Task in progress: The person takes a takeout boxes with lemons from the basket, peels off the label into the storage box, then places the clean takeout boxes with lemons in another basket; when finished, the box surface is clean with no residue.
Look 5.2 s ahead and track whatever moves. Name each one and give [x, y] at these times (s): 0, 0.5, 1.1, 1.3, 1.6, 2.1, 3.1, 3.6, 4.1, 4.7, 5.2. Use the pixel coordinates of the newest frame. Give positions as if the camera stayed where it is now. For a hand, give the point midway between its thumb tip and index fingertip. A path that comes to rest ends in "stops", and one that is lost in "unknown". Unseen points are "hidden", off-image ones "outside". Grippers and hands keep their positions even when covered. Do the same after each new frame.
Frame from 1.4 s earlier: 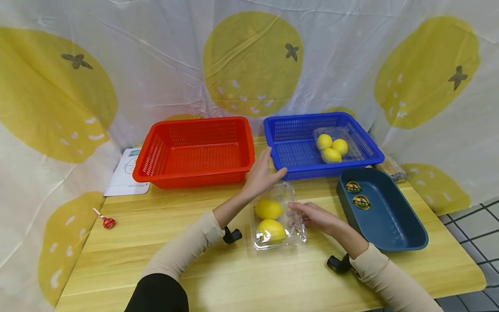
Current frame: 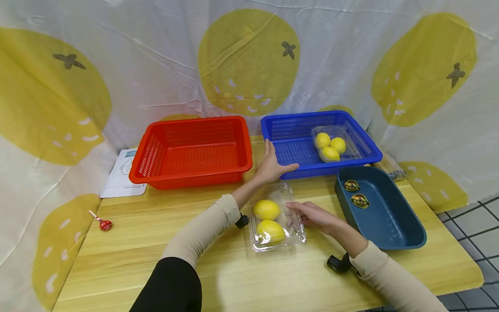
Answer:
clear plastic takeout box with two lemons: [275, 218] [281, 218] [291, 222] [297, 220] [307, 205] [314, 168] [308, 135] [297, 137] [294, 142] [294, 147] [293, 147]
right hand: [282, 212] [290, 213] [299, 214] [305, 209] [322, 199] [326, 161] [312, 111] [304, 121] [298, 130] [297, 135] [298, 137]

